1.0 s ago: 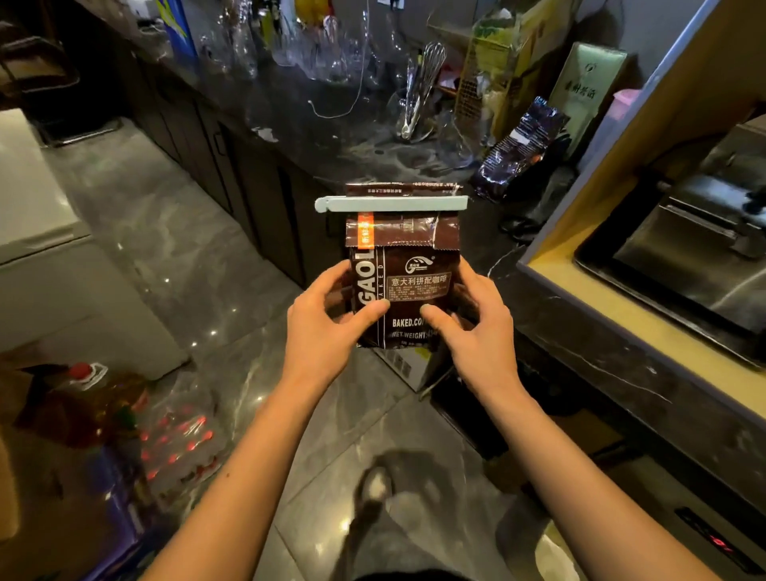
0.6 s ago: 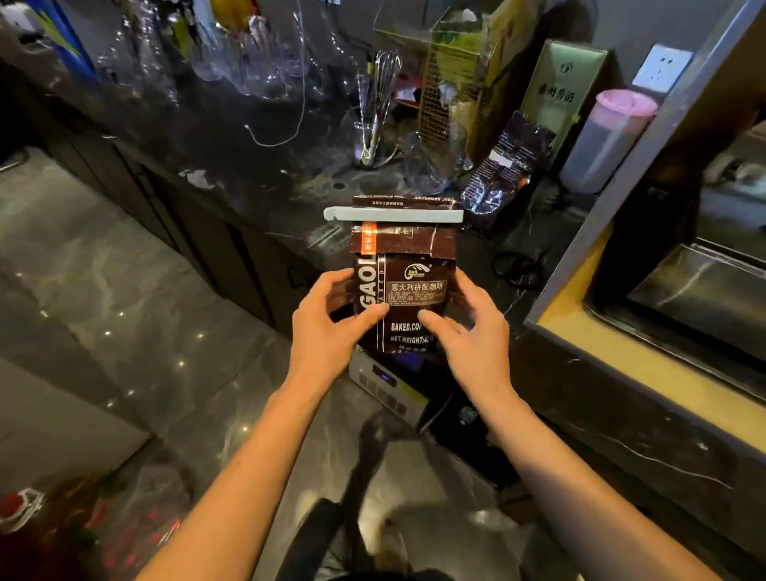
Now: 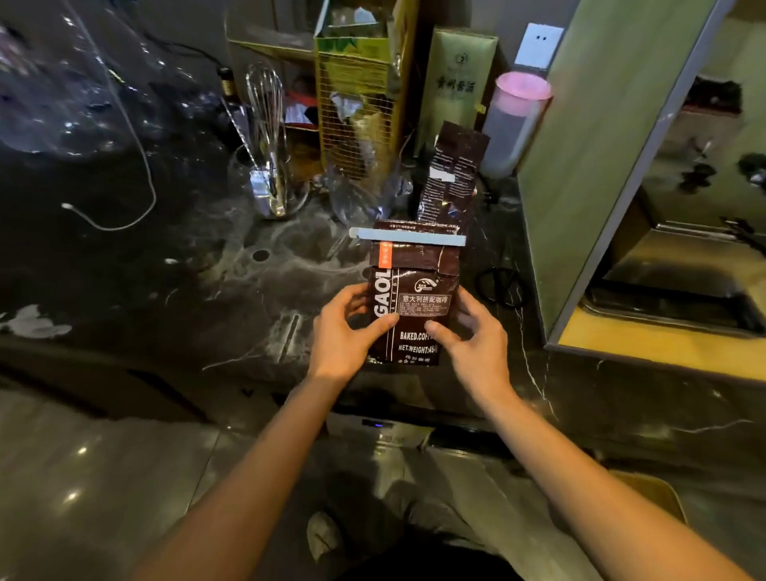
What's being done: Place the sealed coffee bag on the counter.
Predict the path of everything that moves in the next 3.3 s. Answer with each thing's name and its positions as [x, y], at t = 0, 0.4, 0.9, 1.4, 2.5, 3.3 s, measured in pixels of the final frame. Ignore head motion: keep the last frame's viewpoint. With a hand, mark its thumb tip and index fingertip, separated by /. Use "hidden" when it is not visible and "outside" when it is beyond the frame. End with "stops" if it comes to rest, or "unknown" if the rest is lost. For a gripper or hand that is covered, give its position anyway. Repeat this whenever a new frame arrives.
brown coffee bag with light blue sealing clip: [412, 295] [427, 276] [449, 233] [435, 233] [443, 225] [447, 216]
left hand: [396, 318]/[373, 287] [408, 293]/[391, 267] [435, 247]/[419, 224] [422, 248]/[410, 227] [431, 243]/[417, 213] [422, 237]/[408, 217]
right hand: [427, 325]/[452, 282] [436, 303]/[462, 269] [459, 255]/[479, 227] [445, 255]/[461, 225] [444, 249]/[476, 225] [455, 235]/[470, 214]

